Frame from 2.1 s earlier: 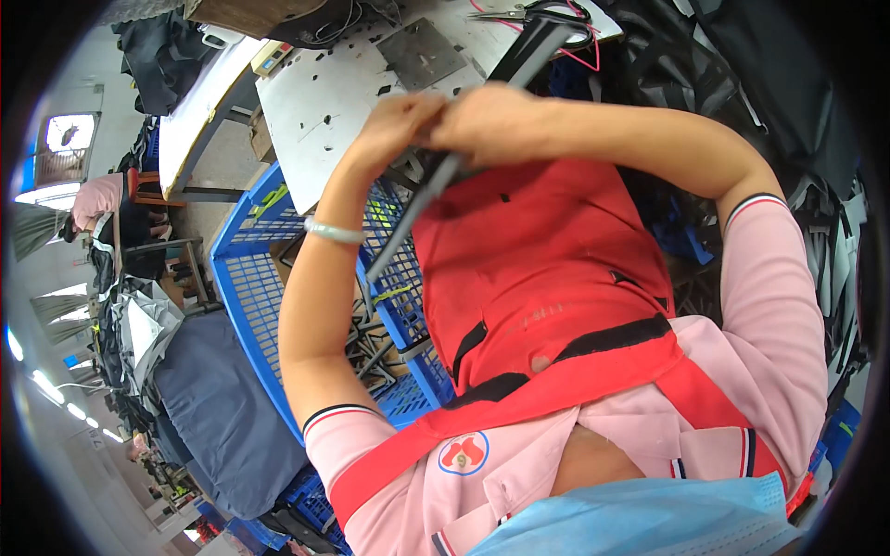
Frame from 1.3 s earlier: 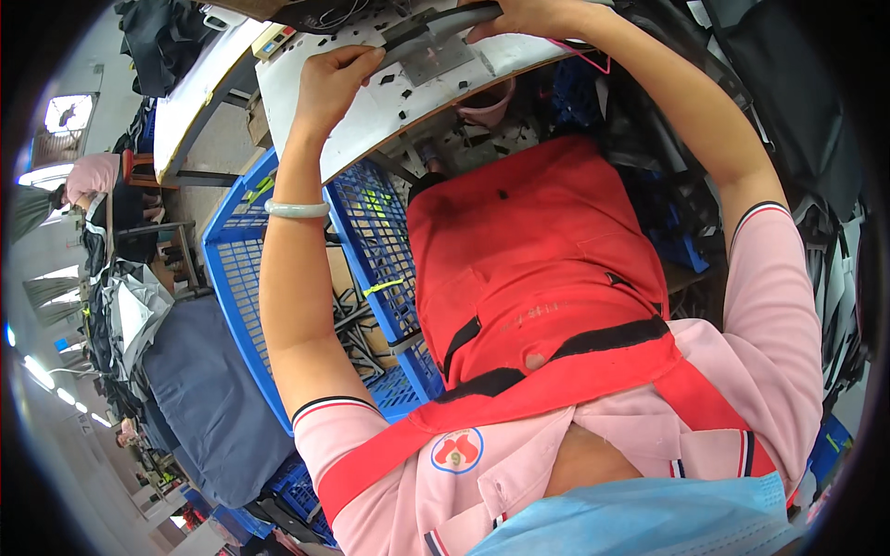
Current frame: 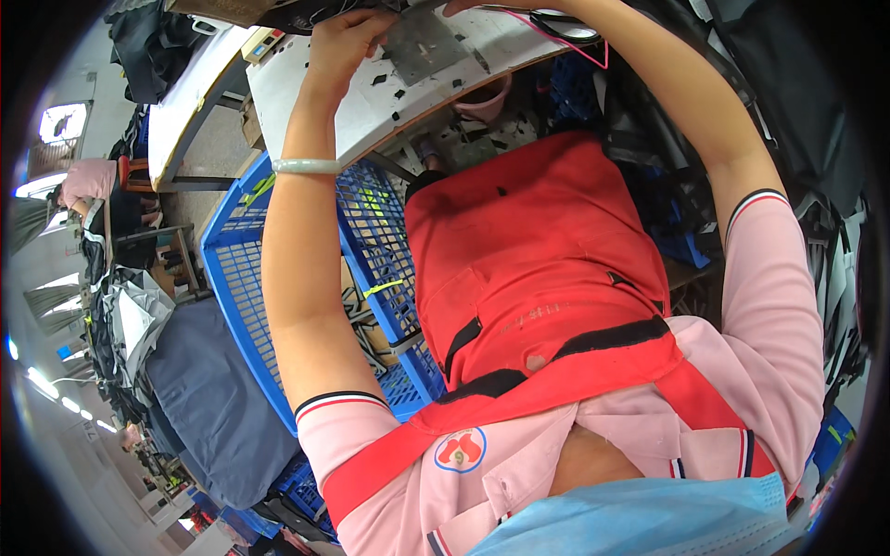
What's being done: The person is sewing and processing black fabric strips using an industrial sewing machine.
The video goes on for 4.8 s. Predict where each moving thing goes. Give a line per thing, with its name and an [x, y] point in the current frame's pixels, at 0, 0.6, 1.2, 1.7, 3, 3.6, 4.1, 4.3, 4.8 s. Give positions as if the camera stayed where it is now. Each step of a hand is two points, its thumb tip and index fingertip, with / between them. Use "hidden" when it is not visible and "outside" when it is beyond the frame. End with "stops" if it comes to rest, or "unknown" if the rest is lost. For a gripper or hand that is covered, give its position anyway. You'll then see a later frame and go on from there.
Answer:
chain of linked dark gray fabric strips: [389, 11] [347, 125] [399, 158] [397, 46] [379, 225] [400, 62] [381, 41] [380, 35] [324, 84]
large bunch of dark gray fabric strips: [442, 4] [491, 9] [489, 51] [484, 1] [477, 111] [499, 18] [471, 6] hidden hidden
left hand: [394, 18]/[399, 17] [372, 43]/[375, 46] [419, 114]/[431, 134] [382, 47]/[380, 53] [438, 68]/[441, 72] [387, 66]/[380, 70] [367, 44]/[366, 51] [367, 39]/[366, 47] [338, 45]/[344, 52]
right hand: [457, 14]/outside [496, 38]/[491, 11] [509, 78]/[492, 44] [492, 22]/outside [441, 149]/[429, 138] [512, 37]/outside [488, 8]/outside [486, 3]/outside [491, 6]/outside

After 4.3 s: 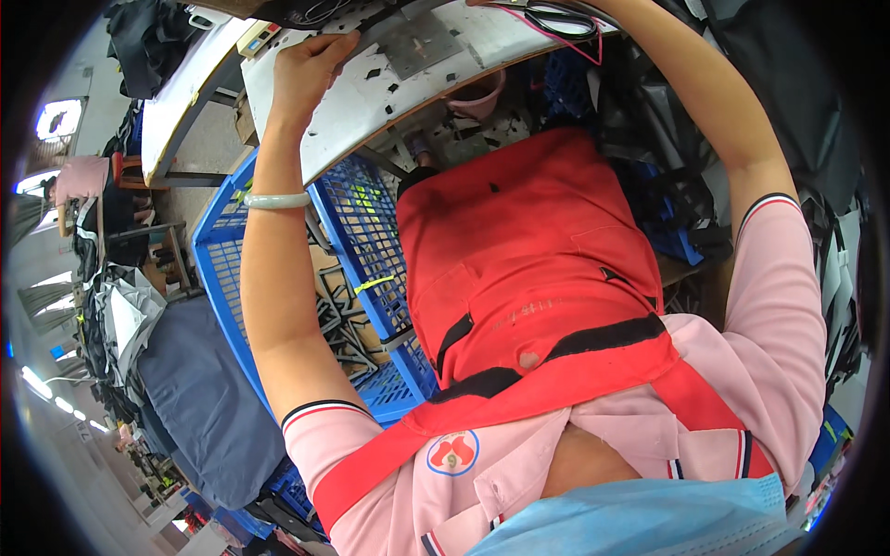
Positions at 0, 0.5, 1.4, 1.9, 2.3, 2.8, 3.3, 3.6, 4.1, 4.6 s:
chain of linked dark gray fabric strips: [369, 32] [312, 82] [281, 141] [389, 14] [381, 9] [387, 234] [286, 160] [280, 143] [391, 10] [328, 90]
large bunch of dark gray fabric strips: hidden hidden [480, 19] [576, 11] [571, 9] [503, 85] [522, 33] [564, 12] [586, 13] [592, 90]
left hand: [355, 36]/[354, 45] [326, 42]/[332, 50] [393, 52]/[387, 53] [379, 23]/[380, 30] [367, 19]/[371, 24] [451, 34]/[448, 41] [396, 78]/[392, 85] [390, 38]/[385, 43] [381, 18]/[378, 22] [316, 72]/[317, 86]
right hand: outside [480, 1]/outside [497, 31]/outside [482, 0]/outside outside [438, 143]/[425, 140] [514, 49]/[489, 17] [504, 12]/outside outside [548, 72]/[535, 57]

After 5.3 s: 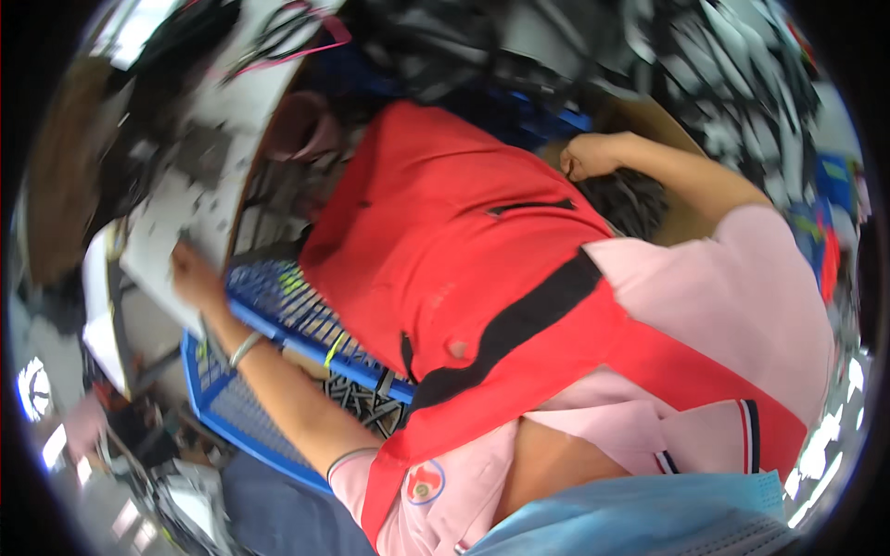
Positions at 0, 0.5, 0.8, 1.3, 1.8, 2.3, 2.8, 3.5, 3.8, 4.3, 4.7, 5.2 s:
chain of linked dark gray fabric strips: [202, 313] [224, 307] [223, 301] [325, 301] [337, 317] [336, 326] [331, 227] [176, 157] [177, 147] [225, 235] [297, 267] [195, 174]
small bunch of dark gray fabric strips: hidden hidden hidden hidden hidden hidden hidden hidden hidden [228, 145] [295, 101] [210, 106]
left hand: [180, 240]/[182, 242] [194, 221]/[202, 223] [192, 213]/[201, 217] [378, 180]/[375, 175] [374, 240]/[377, 241] [375, 248]/[375, 250] [318, 245]/[326, 244] [179, 162]/[184, 162] [174, 158]/[180, 157] [184, 178]/[187, 180] [229, 179]/[245, 174] [191, 180]/[193, 180]
right hand: [578, 179]/[574, 174] [419, 187]/[415, 185] [411, 188]/[407, 184] [353, 214]/[347, 214] [372, 188]/[379, 194] [386, 244]/[356, 245] [352, 200]/[332, 194] [213, 115]/[202, 105] [207, 118]/[192, 105] [245, 153]/[223, 149] [272, 172]/[266, 170] [232, 126]/[208, 100]

